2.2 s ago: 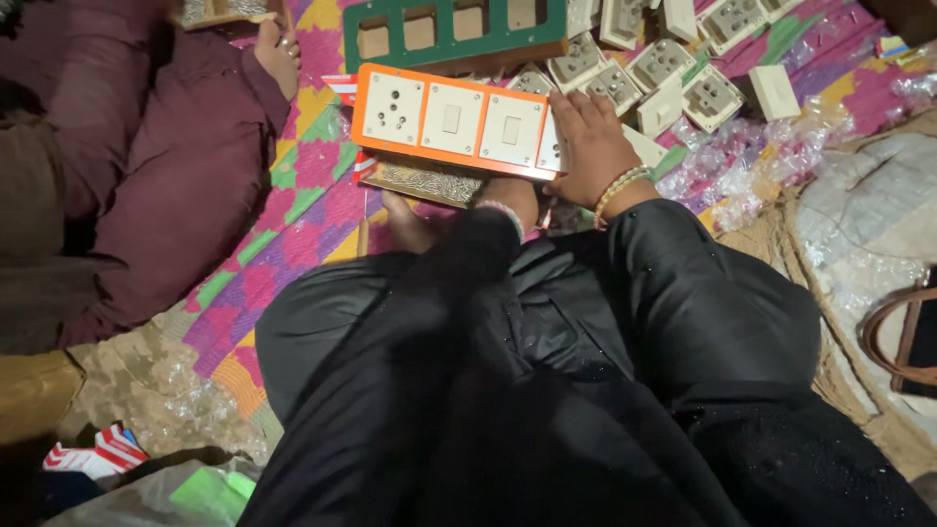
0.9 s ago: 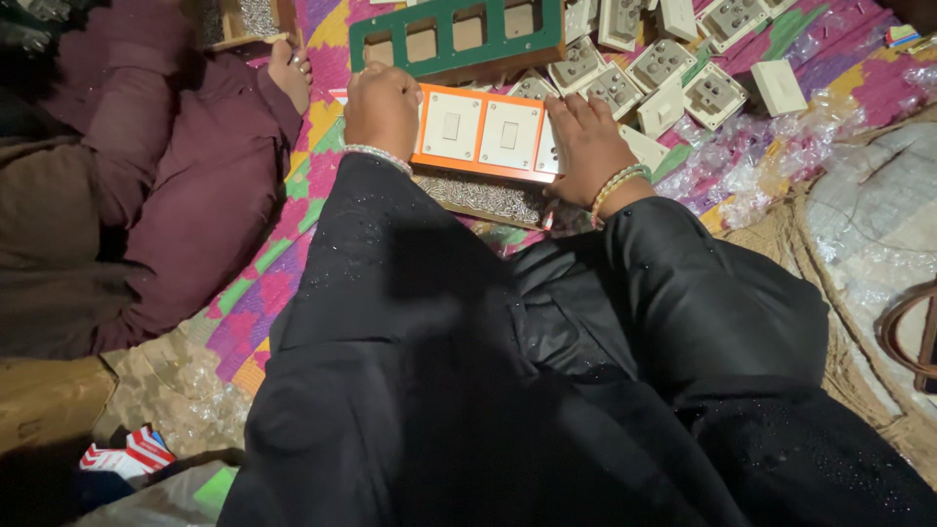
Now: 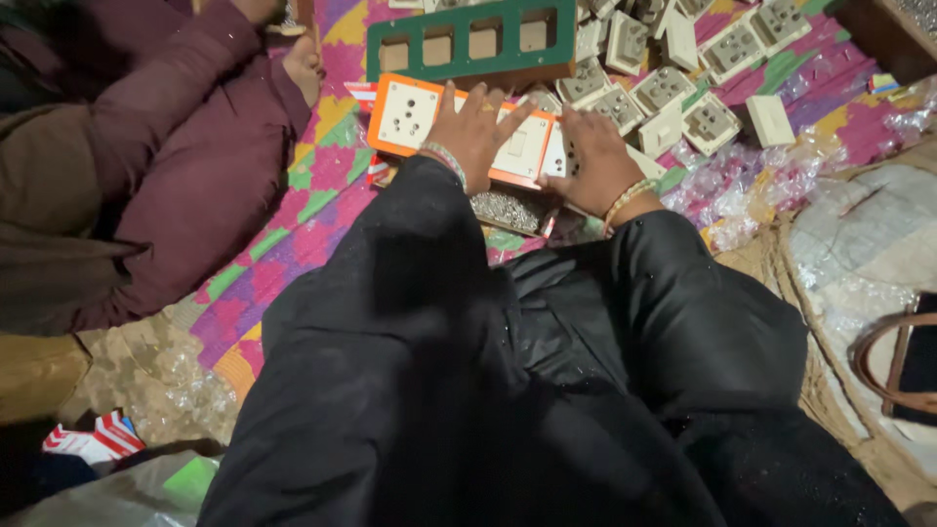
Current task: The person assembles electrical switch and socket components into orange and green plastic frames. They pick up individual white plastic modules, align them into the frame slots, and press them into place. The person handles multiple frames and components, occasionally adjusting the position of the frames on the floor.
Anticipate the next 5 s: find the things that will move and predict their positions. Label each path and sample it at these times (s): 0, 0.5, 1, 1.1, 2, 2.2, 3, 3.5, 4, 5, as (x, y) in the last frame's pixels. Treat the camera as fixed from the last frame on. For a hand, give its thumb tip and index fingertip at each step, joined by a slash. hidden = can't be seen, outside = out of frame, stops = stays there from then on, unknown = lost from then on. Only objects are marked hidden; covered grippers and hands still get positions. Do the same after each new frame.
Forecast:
orange switchboard with white modules: (480, 130) (338, 189) (160, 369) (194, 357) (246, 292) (266, 279) stops
green four-slot faceplate: (470, 41) (470, 41) (470, 41) (470, 41) (470, 41) (470, 41) (470, 41) (478, 10) outside (798, 204)
long wooden switchboard box: (490, 75) (490, 75) (490, 75) (490, 75) (490, 75) (490, 75) (490, 75) (481, 50) outside (824, 159)
left hand: (483, 177)/(533, 95) (360, 240)/(329, 144) (203, 382)/(124, 340) (233, 362)/(172, 330) (294, 293)/(237, 267) (291, 287)/(237, 295) (499, 282)/(496, 256) (498, 268)/(491, 254) (499, 250)/(496, 236) (490, 242)/(487, 217)
right hand: (545, 182)/(568, 103) (576, 127)/(625, 61) (556, 201)/(558, 153) (558, 217)/(561, 167) (554, 237)/(561, 198) (550, 236)/(556, 197) (596, 151)/(620, 81) (546, 67)/outside (618, 82)/outside (888, 241)/(874, 199)

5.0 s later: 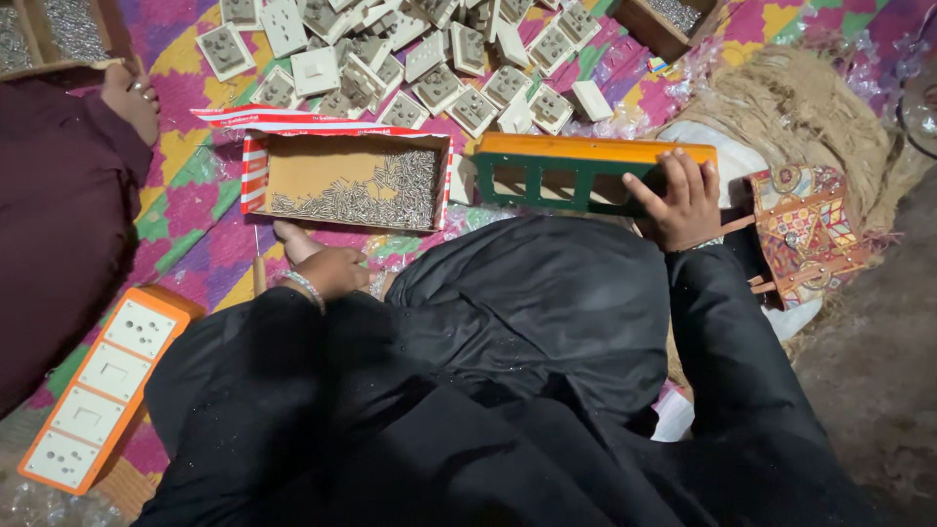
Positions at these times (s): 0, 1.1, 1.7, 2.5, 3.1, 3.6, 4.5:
green four-slot faceplate: (589, 186) (574, 192) (578, 189) (559, 206) (568, 224) (566, 212) (449, 198)
long wooden switchboard box: (593, 152) (570, 198) (573, 197) (563, 206) stops
white socket module: hidden hidden hidden hidden hidden (394, 106) (332, 206)
left hand: (368, 279)/(358, 257) (378, 278)/(369, 258) (376, 273)/(369, 250) (423, 116)/(410, 104) (415, 77)/(414, 73) (352, 103)/(361, 103) (325, 251)/(321, 236)
right hand: (644, 200)/(628, 174) (584, 199)/(616, 194) (568, 199)/(591, 187) (555, 219)/(554, 204) (552, 202)/(574, 214) (546, 200)/(572, 205) (426, 200)/(459, 210)

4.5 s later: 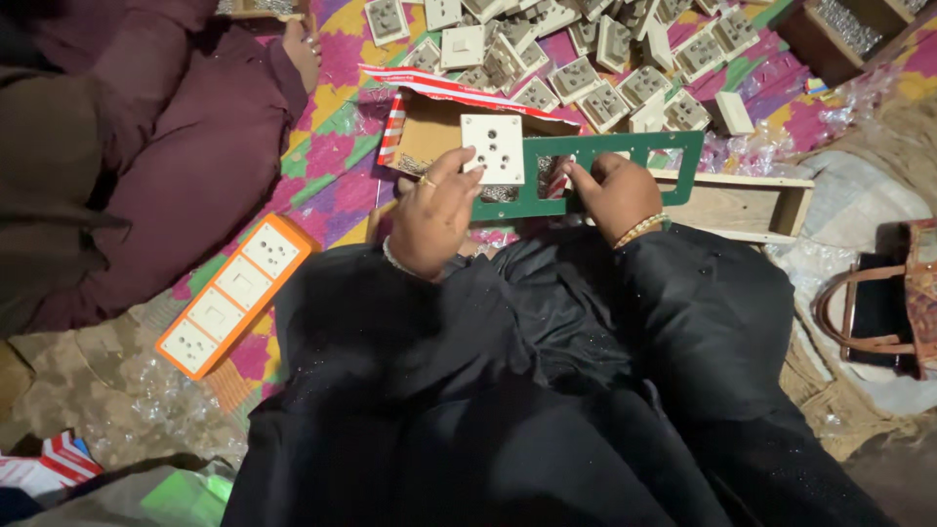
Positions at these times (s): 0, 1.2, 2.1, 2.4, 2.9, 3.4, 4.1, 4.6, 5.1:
green four-slot faceplate: (577, 176) (589, 180) (592, 180) (592, 180) (568, 181) (565, 188) (520, 185) (501, 174) (504, 169)
white socket module: (492, 149) (505, 175) (503, 186) (506, 185) (495, 203) (485, 201) (457, 194) (452, 190) (454, 183)
left hand: (473, 191)/(475, 176) (475, 202)/(472, 185) (481, 210)/(479, 201) (493, 212)/(471, 177) (501, 233)/(499, 152) (488, 235)/(490, 165) (463, 220)/(463, 150) (461, 208)/(453, 137) (467, 210)/(457, 137)
right hand: (568, 167)/(597, 185) (569, 172)/(595, 190) (569, 175)/(596, 191) (568, 177)/(596, 190) (556, 195)/(587, 168) (559, 230)/(550, 145) (518, 232)/(503, 154) (658, 149)/(677, 120) (646, 140)/(643, 120)

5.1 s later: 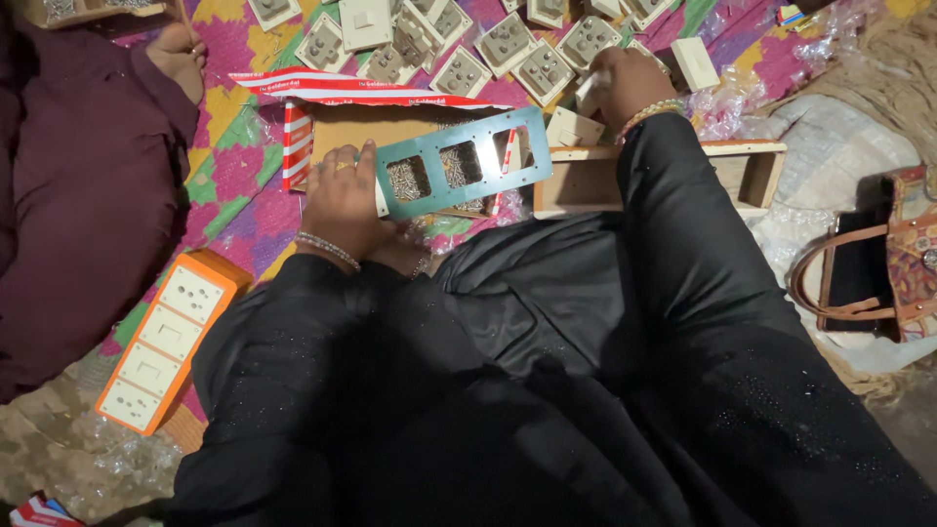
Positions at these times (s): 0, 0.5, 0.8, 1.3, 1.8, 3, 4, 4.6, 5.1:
green four-slot faceplate: (433, 168) (434, 171) (431, 164) (425, 163) (441, 174) (457, 179) (420, 140) (417, 132) (418, 129)
white socket module: (378, 196) (378, 196) (372, 194) (361, 194) (380, 199) (399, 212) (352, 188) stops
white switch module: (591, 89) (595, 66) (535, 121) (518, 134) (503, 147) (429, 193) (390, 166) (380, 154) (380, 155)
white switch module: (574, 129) (574, 129) (574, 129) (574, 129) (574, 129) (574, 129) (564, 137) (599, 60) (604, 50)
left hand: (401, 223)/(367, 142) (402, 220)/(366, 138) (395, 220)/(358, 130) (376, 212)/(343, 128) (395, 220)/(370, 135) (412, 226)/(391, 145) (385, 211)/(325, 125) (368, 198)/(314, 118) (371, 195)/(319, 119)
right hand: (603, 92)/(599, 65) (611, 61)/(628, 54) (563, 111)/(566, 100) (553, 123)/(545, 101) (533, 132)/(531, 120) (456, 190)/(462, 151) (584, 140)/(586, 126) (607, 67)/(633, 63) (619, 48)/(634, 44)

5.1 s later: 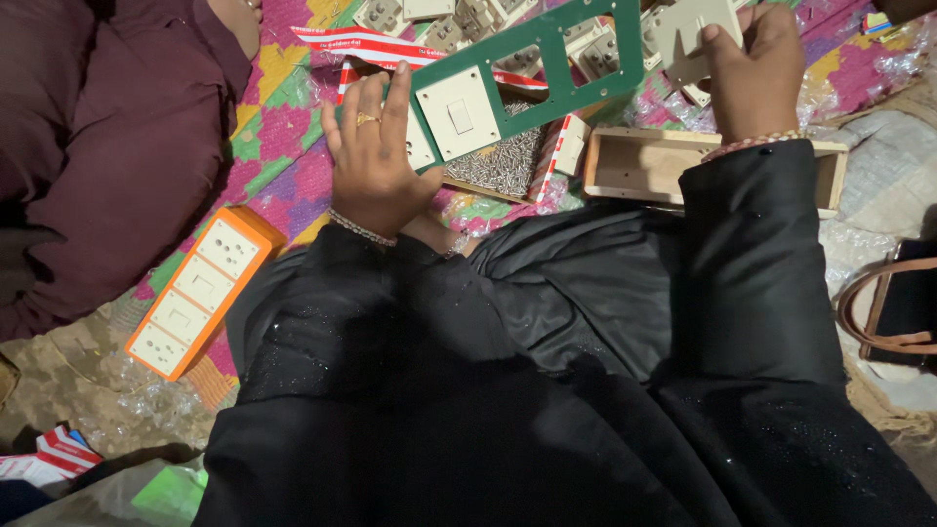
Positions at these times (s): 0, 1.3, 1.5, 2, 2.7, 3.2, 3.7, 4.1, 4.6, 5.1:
green four-slot faceplate: (495, 92) (517, 122) (518, 122) (517, 123) (514, 124) (515, 123) (543, 167) (526, 147) (514, 119) (472, 65)
white socket module: (416, 139) (444, 153) (445, 154) (444, 155) (443, 154) (442, 154) (464, 177) (453, 163) (437, 147) (405, 123)
white switch module: (458, 113) (486, 135) (488, 134) (488, 137) (485, 134) (485, 135) (511, 170) (497, 154) (485, 132) (446, 89)
white switch module: (697, 32) (569, 95) (548, 108) (544, 120) (539, 117) (580, 90) (576, 172) (552, 144) (555, 110) (510, 41)
left hand: (433, 157)/(398, 68) (470, 177)/(437, 86) (473, 180)/(439, 86) (472, 176)/(443, 86) (471, 167)/(438, 84) (466, 175)/(436, 85) (469, 204)/(482, 114) (472, 185)/(460, 96) (464, 183)/(434, 76) (437, 147)/(377, 48)
right hand: (715, 31)/(732, 28) (586, 107)/(583, 78) (565, 116)/(563, 94) (562, 125)/(572, 98) (564, 158)/(571, 127) (594, 94)/(601, 71) (563, 172)/(569, 149) (552, 185)/(553, 88) (605, 85)/(649, 18) (735, 66)/(743, 56)

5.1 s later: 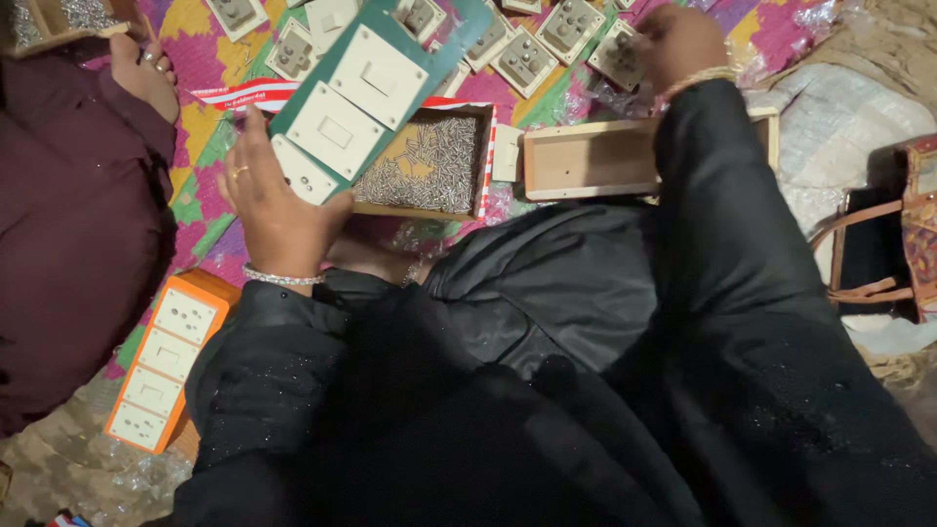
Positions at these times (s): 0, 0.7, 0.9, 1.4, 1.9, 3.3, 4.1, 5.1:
green four-slot faceplate: (356, 102) (345, 91) (352, 85) (359, 89) (352, 97) (418, 242) (434, 273) (439, 271)
white socket module: (302, 174) (294, 167) (300, 161) (304, 161) (298, 167) (344, 265) (351, 283) (361, 281)
white switch module: (335, 132) (324, 120) (331, 116) (337, 118) (330, 126) (388, 248) (401, 277) (409, 275)
white switch module: (378, 76) (364, 63) (374, 56) (379, 63) (372, 71) (445, 234) (467, 273) (472, 270)
white socket module: hidden hidden hidden hidden hidden (537, 221) (610, 213) (529, 263)
left hand: (344, 189)/(249, 109) (338, 174)/(232, 101) (346, 180)/(238, 94) (349, 176)/(244, 93) (346, 183)/(242, 101) (373, 279)/(313, 212) (384, 299)/(333, 235) (385, 302)/(345, 238)
right hand: (638, 40)/(645, 28) (546, 8)/outside (597, 18)/outside (597, 20)/outside unknown

